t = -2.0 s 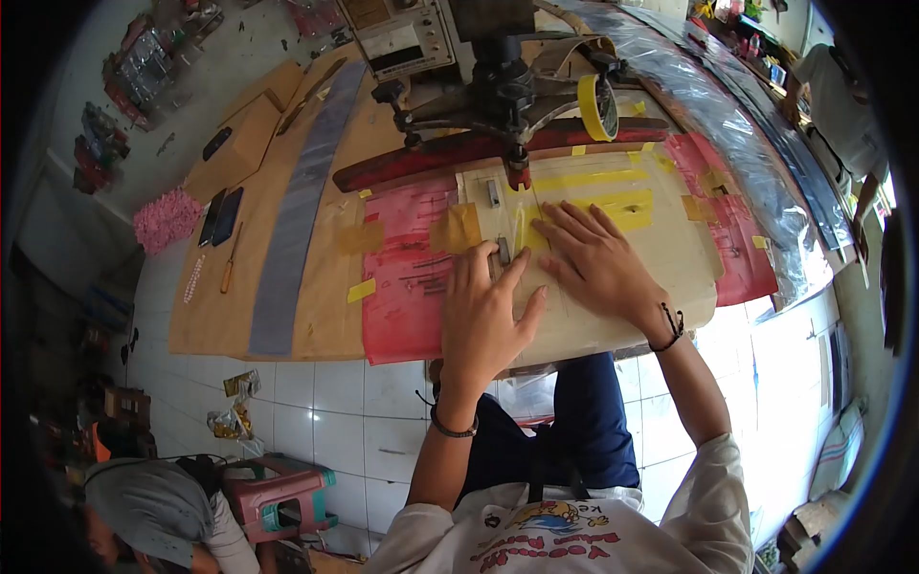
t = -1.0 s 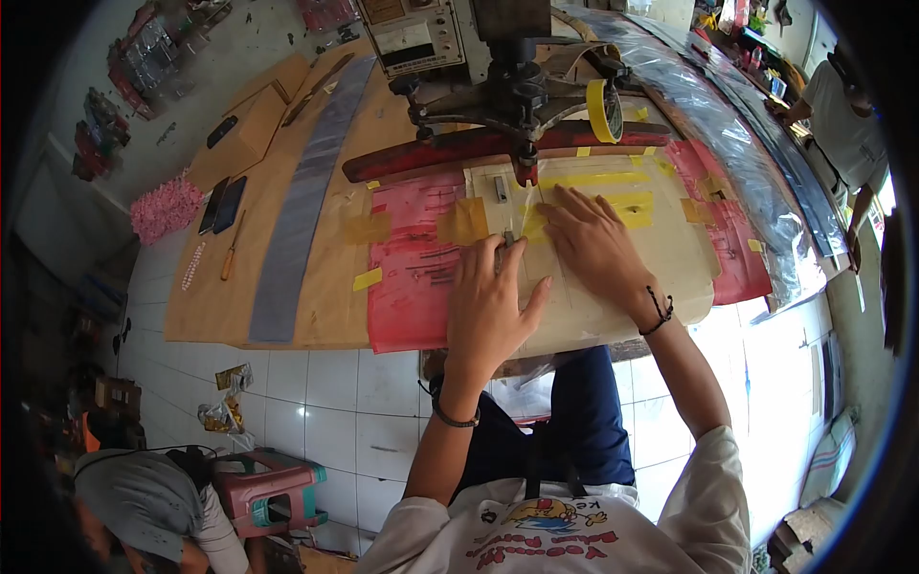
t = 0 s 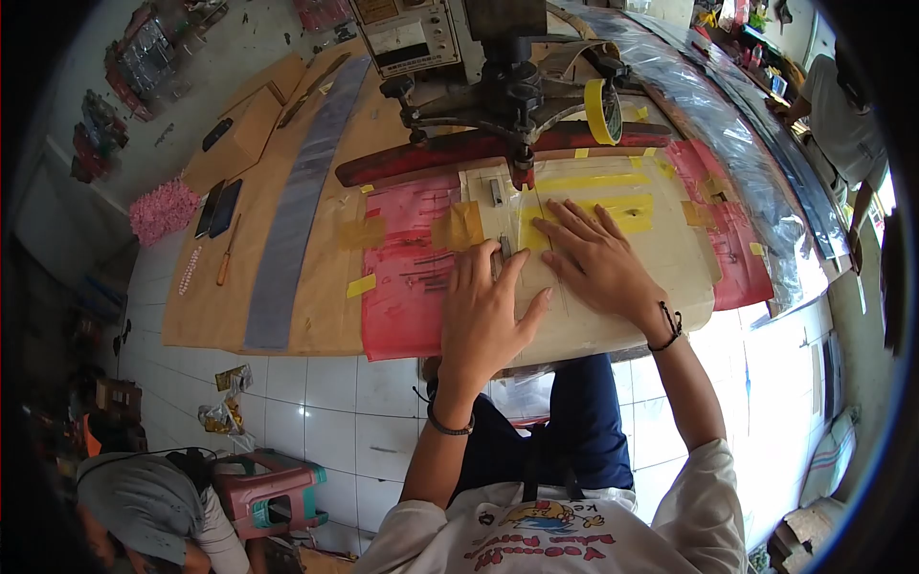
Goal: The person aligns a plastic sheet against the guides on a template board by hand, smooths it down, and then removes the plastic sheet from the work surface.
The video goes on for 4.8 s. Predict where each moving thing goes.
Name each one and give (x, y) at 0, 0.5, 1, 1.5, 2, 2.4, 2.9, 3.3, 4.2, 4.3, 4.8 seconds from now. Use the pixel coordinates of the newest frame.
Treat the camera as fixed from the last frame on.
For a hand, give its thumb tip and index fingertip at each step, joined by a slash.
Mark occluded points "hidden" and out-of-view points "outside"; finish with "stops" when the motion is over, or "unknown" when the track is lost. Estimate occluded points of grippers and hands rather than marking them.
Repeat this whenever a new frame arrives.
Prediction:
left hand: (544, 291)/(522, 252) (544, 292)/(522, 252) (548, 292)/(522, 269) (544, 293)/(521, 277) (542, 292)/(522, 280) (542, 291)/(521, 280) (542, 290)/(523, 281) (542, 290)/(525, 274) (545, 290)/(524, 255) stops
right hand: (549, 258)/(542, 220) (550, 259)/(542, 228) (559, 254)/(549, 236) (557, 230)/(549, 221) (559, 242)/(549, 235) (559, 244)/(549, 235) (559, 241)/(545, 228) (556, 245)/(542, 225) (548, 243)/(536, 211) stops

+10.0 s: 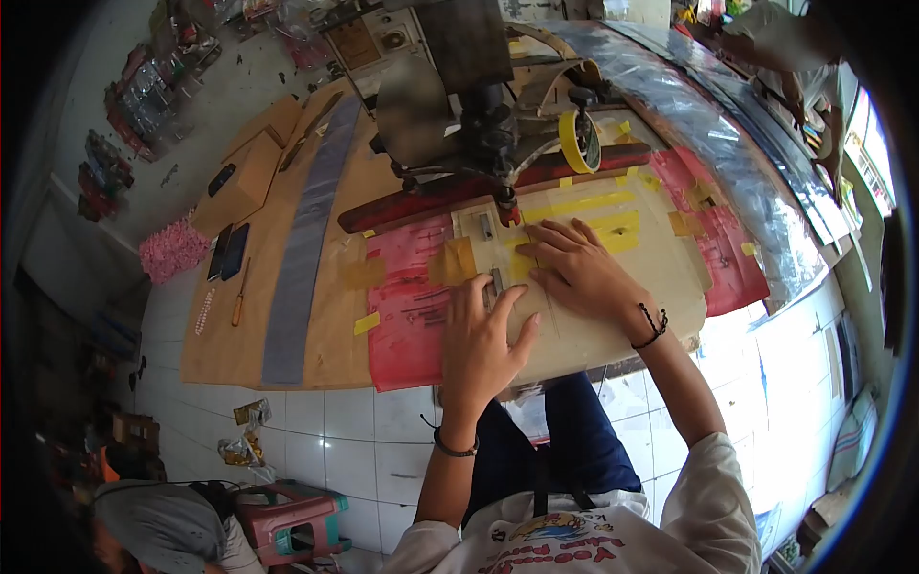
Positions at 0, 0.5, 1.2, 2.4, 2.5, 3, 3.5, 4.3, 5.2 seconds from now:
clear plastic sheet: (554, 290) (547, 295) (571, 321) hidden hidden hidden hidden hidden hidden
left hand: (534, 318)/(520, 288) (531, 315)/(510, 281) (567, 312)/(553, 272) unknown
right hand: (536, 274)/(525, 248) (536, 271)/(519, 241) (562, 372)/(560, 353) unknown

